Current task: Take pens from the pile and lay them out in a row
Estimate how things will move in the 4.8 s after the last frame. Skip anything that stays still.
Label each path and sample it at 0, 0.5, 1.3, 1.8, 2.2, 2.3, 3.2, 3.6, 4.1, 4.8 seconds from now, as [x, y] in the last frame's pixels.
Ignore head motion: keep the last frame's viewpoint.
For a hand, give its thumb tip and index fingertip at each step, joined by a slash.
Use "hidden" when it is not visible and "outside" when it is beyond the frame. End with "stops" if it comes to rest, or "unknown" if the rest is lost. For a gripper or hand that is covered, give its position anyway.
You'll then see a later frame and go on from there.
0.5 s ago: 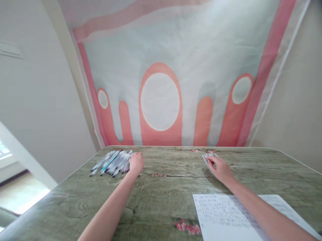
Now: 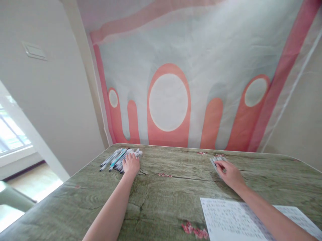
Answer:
clear gel pen: hidden hidden [148, 160] [198, 165] [209, 176] [205, 180] [200, 181] [200, 181] [200, 186] [202, 187]
left hand: [138, 158]/[134, 153] [142, 162]/[143, 159] [149, 160]/[146, 162] [199, 165]/[194, 172] [215, 170]/[215, 175] [211, 167]/[214, 172] [208, 167]/[211, 175] [208, 167]/[210, 175] [208, 169]/[210, 175] [211, 176]/[212, 178]
right hand: [218, 167]/[215, 164] [217, 167]/[215, 165] [218, 166]/[214, 164] [219, 161]/[214, 159] [216, 159]/[213, 161] [212, 162]/[209, 164] [208, 165]/[210, 171] [208, 165]/[210, 171] [214, 158]/[213, 162] [205, 154]/[207, 156]

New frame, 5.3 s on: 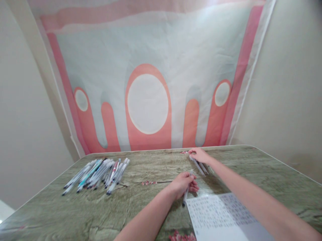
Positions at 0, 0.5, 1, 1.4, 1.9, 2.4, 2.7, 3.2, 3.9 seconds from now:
clear gel pen: [188, 189] [185, 181] [186, 183] [185, 183] [185, 183] [185, 183] [186, 186] stops
left hand: [195, 176]/[195, 178] [187, 167]/[189, 168] [190, 170]/[191, 173] [190, 170]/[192, 174] [190, 170]/[192, 174] [190, 170]/[191, 174] [192, 172]/[195, 174] [193, 172]/[196, 175] [190, 170]/[193, 172]
right hand: [191, 156]/[189, 154] [187, 162]/[185, 164] [189, 165]/[188, 168] [190, 165]/[189, 167] [190, 165]/[189, 168] [191, 165]/[189, 167] [195, 156]/[192, 158] stops

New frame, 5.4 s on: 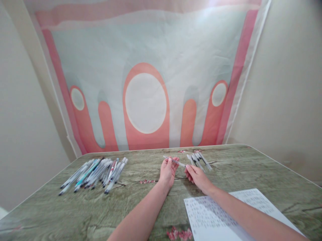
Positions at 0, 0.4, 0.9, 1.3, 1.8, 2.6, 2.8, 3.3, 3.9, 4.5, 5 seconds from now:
clear gel pen: [176, 162] [175, 162] [175, 162] [175, 162] [175, 163] [174, 163] [174, 163] [174, 163] [174, 164] [169, 160] [146, 154]
left hand: [171, 159]/[170, 160] [171, 159]/[170, 161] [170, 159]/[170, 160] [170, 159]/[170, 160] [170, 159]/[169, 160] [169, 159]/[169, 160] [169, 159]/[168, 160] [170, 159]/[168, 160] [169, 159]/[168, 161] [165, 156]/[165, 158] [145, 152]/[145, 152]

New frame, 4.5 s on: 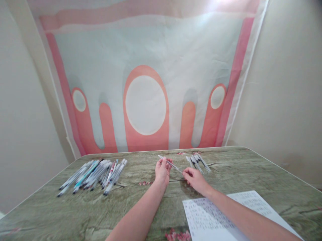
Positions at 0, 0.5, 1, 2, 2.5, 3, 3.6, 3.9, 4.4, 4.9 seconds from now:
handwritten paper sheet: [230, 220] [230, 220] [230, 220] [230, 220] [230, 220] [230, 220] [213, 205] [214, 205] [221, 214] [231, 219]
clear gel pen: [169, 162] [146, 156] [172, 166] [185, 161] [185, 164] stops
left hand: [164, 158]/[164, 160] [145, 153]/[144, 154] [168, 160]/[167, 160] [185, 161]/[186, 161] [185, 164]/[186, 161] [185, 168]/[186, 163] [186, 169]/[187, 164] [186, 169]/[187, 164] [186, 169]/[186, 163] [203, 180]/[190, 161]
right hand: [184, 173]/[184, 176] [184, 172]/[184, 175] [183, 174]/[183, 177] [189, 170]/[187, 172] [195, 159]/[192, 158] [189, 159]/[188, 157] [190, 161]/[188, 160] [198, 170]/[195, 169] [221, 203]/[217, 194] [238, 214]/[233, 203]

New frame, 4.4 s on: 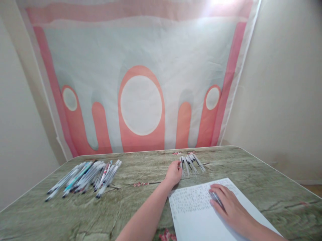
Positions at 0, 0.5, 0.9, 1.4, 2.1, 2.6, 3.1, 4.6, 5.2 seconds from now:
handwritten paper sheet: [214, 213] [223, 217] [225, 217] [225, 217] [236, 216] [240, 219] [235, 213] [247, 220] [247, 220]
left hand: [180, 169]/[181, 163] [197, 180]/[185, 161] [197, 177]/[185, 160] [194, 173]/[185, 159] [218, 211]/[211, 200] outside/[244, 235] outside [181, 175]/[182, 180] [182, 178]/[183, 187]
right hand: [214, 201]/[210, 193] [230, 212]/[225, 201] [230, 212]/[225, 200] [230, 212]/[225, 201] [235, 206]/[230, 195] [215, 189]/[210, 184] [184, 185]/[181, 184] [186, 174]/[182, 170] [183, 177]/[180, 179]

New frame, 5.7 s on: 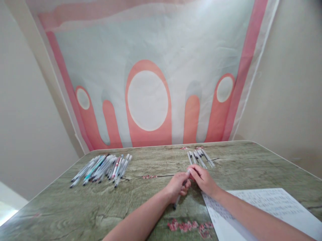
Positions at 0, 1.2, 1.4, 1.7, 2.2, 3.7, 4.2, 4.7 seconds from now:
clear gel pen: [182, 189] [181, 189] [182, 188] [183, 190] [181, 188] [178, 176] [181, 154] [181, 156]
left hand: [189, 172]/[191, 179] [190, 172]/[189, 179] [189, 171]/[192, 179] [189, 172]/[191, 178] [190, 171]/[192, 178] [192, 164]/[190, 160] [188, 153]/[186, 152] [187, 154]/[186, 153]
right hand: [191, 170]/[189, 173] [192, 170]/[192, 174] [192, 169]/[191, 174] [191, 169]/[191, 174] [190, 169]/[193, 175] [194, 162]/[193, 167] [192, 167]/[192, 174] [192, 167]/[192, 174]

